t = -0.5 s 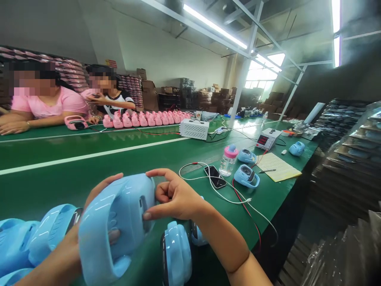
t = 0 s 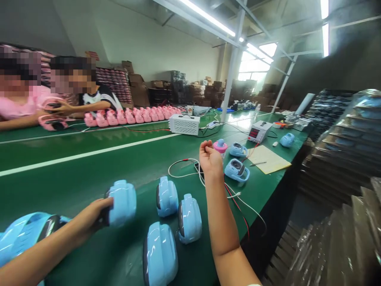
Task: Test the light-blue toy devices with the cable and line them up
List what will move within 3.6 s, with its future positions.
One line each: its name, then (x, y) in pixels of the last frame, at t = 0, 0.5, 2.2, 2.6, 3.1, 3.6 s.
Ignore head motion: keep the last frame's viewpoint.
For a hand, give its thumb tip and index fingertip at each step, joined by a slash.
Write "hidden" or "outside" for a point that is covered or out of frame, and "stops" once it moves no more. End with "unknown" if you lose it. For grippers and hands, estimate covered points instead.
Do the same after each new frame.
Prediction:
light-blue toy device with handle: (120, 215) (138, 205) (138, 212) stops
light-blue toy device with handle: (51, 229) (51, 229) hidden (74, 237) (92, 216) (104, 206)

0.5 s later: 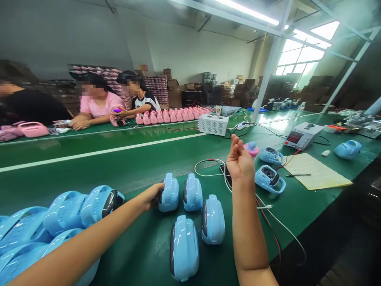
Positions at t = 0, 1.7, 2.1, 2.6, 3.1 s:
light-blue toy device with handle: (102, 205) hidden (127, 207) (140, 195) (149, 189)

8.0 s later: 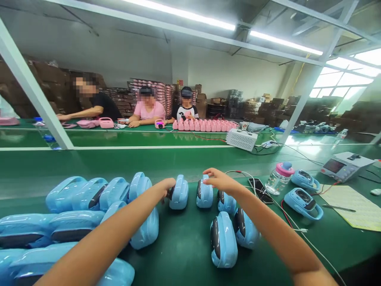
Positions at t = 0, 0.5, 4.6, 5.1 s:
light-blue toy device with handle: (205, 193) (204, 179) (179, 171) (180, 176)
light-blue toy device with handle: (179, 193) (173, 195) (170, 142) (170, 142)
left hand: (179, 187)/(179, 190) (177, 177)/(174, 174) (178, 164)/(182, 166) (179, 170)/(184, 171)
right hand: (202, 183)/(203, 176) (196, 161)/(199, 162) (187, 168)/(191, 163) (186, 172)/(190, 163)

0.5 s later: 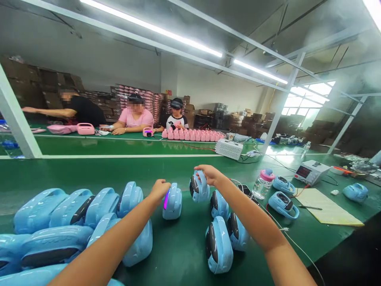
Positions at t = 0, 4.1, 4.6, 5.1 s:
light-blue toy device with handle: (199, 187) (175, 179) (176, 184) (176, 181)
light-blue toy device with handle: (173, 202) (175, 151) stops
left hand: (173, 185)/(169, 182) (175, 172)/(177, 175) (176, 179)/(179, 180) (176, 175)/(175, 174)
right hand: (193, 169)/(196, 170) (183, 176)/(187, 171) (182, 180)/(186, 171) (183, 174)/(186, 174)

